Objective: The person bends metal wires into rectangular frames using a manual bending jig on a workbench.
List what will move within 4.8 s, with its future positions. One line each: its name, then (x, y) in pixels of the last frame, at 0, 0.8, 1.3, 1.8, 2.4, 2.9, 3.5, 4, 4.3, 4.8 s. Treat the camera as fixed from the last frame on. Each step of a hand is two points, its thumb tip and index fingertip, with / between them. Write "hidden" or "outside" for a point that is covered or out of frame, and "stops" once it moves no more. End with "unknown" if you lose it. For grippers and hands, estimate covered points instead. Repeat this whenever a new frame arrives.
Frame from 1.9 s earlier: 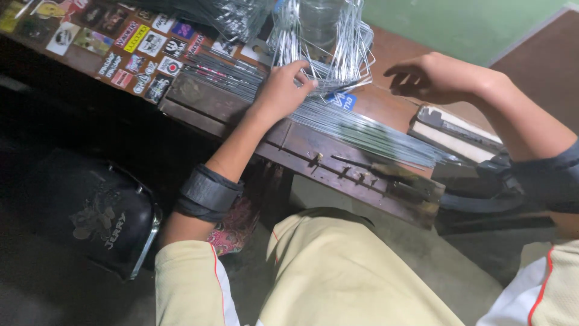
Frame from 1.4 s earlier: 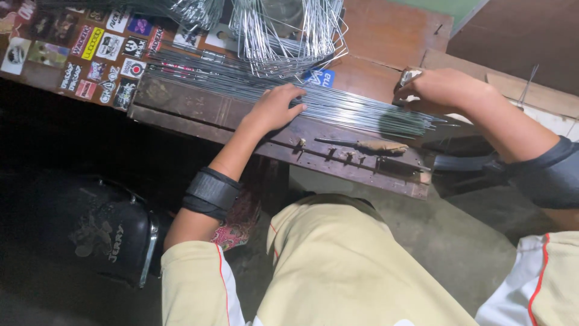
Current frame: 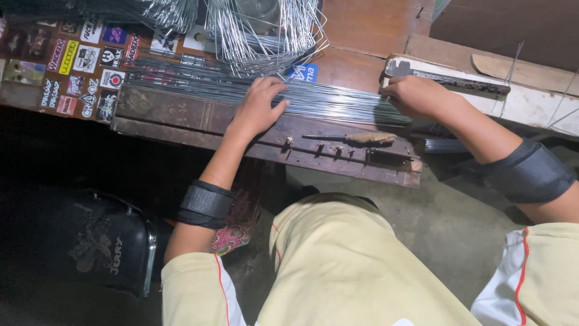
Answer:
metal wire piece: hidden (307, 89) (306, 95) (299, 108) (400, 160) (445, 171) (447, 171) (443, 169) (439, 167) (436, 167)
bending tool with wrapped handle: (349, 139) (349, 139) (351, 138) (353, 124) (446, 157) (484, 166) (484, 164) stops
left hand: (287, 103)/(285, 89) (249, 93)/(255, 90) (229, 118)/(234, 115) (230, 134)/(234, 129) (328, 154)/(341, 147) (358, 156)/(364, 153) (353, 164)/(363, 159) (364, 171)/(365, 155) stops
right hand: (393, 101)/(388, 98) (428, 110)/(425, 98) (367, 148)/(367, 143) (370, 136)/(366, 130) (450, 177)/(451, 162) (502, 186)/(504, 185) (498, 180)/(508, 181) (498, 178)/(506, 180) (505, 180)/(502, 177) (506, 180)/(504, 177)

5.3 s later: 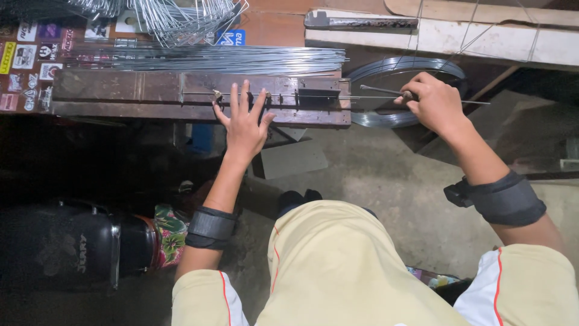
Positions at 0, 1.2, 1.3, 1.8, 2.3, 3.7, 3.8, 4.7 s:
bending tool with wrapped handle: (398, 92) (362, 71) (361, 68) (352, 60) (346, 55) (356, 69) (357, 70) (368, 82)
right hand: (406, 101)/(405, 94) (364, 71)/(377, 50) (359, 71)/(371, 47) (353, 71)/(357, 48) (346, 64)/(351, 45) (356, 76)/(371, 58) (357, 78)/(370, 60) (362, 84)/(391, 72)

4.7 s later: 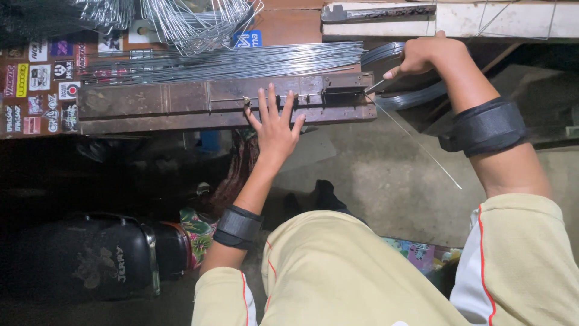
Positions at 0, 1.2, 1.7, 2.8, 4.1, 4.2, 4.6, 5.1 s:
metal wire piece: (359, 92) (356, 93) (354, 93) (351, 92) (350, 92) (350, 91) (349, 90) (353, 80)
bending tool with wrapped handle: (391, 76) (394, 80) (392, 82) (394, 94) (391, 94) (392, 92) (385, 106) (366, 128)
right hand: (386, 79)/(413, 64) (388, 83)/(408, 70) (386, 84)/(408, 78) (388, 94)/(408, 104) (385, 95)/(402, 101) (385, 93)/(405, 97) (375, 115)/(392, 114) (361, 133)/(372, 133)

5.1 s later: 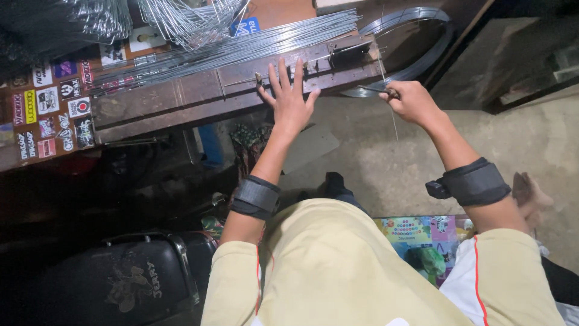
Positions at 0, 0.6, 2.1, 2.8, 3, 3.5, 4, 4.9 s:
metal wire piece: (368, 43) (368, 41) (327, 72) stops
bending tool with wrapped handle: (385, 91) (416, 51) (382, 49) (392, 50) (409, 39) (407, 37) (402, 33) (384, 19)
left hand: (318, 93)/(300, 60) (297, 71)/(301, 57) (333, 92)/(330, 71) (336, 91)/(327, 67) (336, 93)/(327, 69) stops
right hand: (380, 97)/(391, 96) (414, 53)/(411, 53) (386, 53)/(398, 49) (392, 55)/(404, 44) (407, 46)/(418, 33) (410, 41)/(427, 26) (404, 37)/(423, 14) (390, 35)/(391, 11)

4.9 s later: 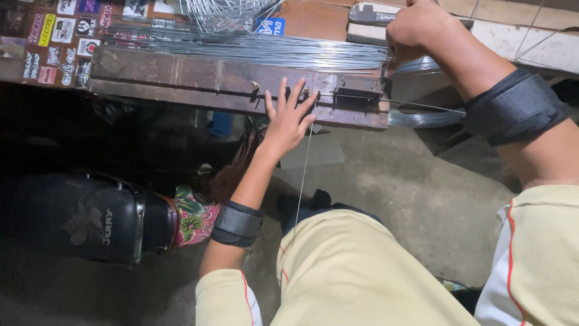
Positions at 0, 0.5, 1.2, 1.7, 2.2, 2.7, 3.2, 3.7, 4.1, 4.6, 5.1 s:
bending tool with wrapped handle: (391, 60) (392, 70) (401, 74) (404, 78) (406, 80) (409, 92) (410, 92) (408, 101) (408, 98) (406, 102) (402, 108)
right hand: (391, 78)/(401, 54) (393, 77)/(408, 55) (402, 78)/(422, 56) (405, 84)/(426, 66) (406, 87)/(429, 76) (404, 94)/(435, 100) (405, 94)/(429, 91) (401, 102)/(429, 118) (402, 99)/(430, 101) (400, 101)/(428, 107) (398, 105)/(423, 118)

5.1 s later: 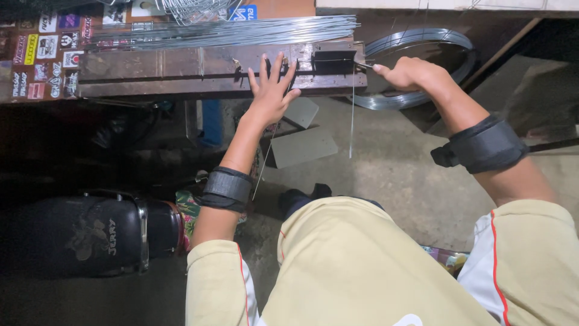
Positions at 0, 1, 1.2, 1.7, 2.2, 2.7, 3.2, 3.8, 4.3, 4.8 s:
metal wire piece: (296, 69) (295, 69) (295, 69) (290, 70) (287, 71) (286, 69) (279, 65) (261, 47) (244, 88) (254, 113)
bending tool with wrapped handle: (380, 70) (379, 72) (380, 66) (355, 94) (346, 88) (355, 90) (360, 84) (352, 72) (335, 79) (351, 65)
left hand: (299, 92)/(295, 64) (297, 94)/(293, 65) (298, 95)/(292, 66) (292, 104)/(286, 79) (284, 106)/(287, 95) (282, 99)/(288, 91) (279, 92)/(285, 81) (268, 87)/(269, 73) (248, 75)/(255, 77) (252, 104)/(250, 76)
right hand: (375, 66)/(401, 77) (375, 69)/(396, 90) (377, 65)/(403, 78) (353, 106)/(369, 104) (343, 105)/(346, 109) (343, 100)/(343, 102) (345, 92)/(344, 95) (332, 82)/(330, 79) (319, 89)/(319, 89) (342, 78)/(350, 77)

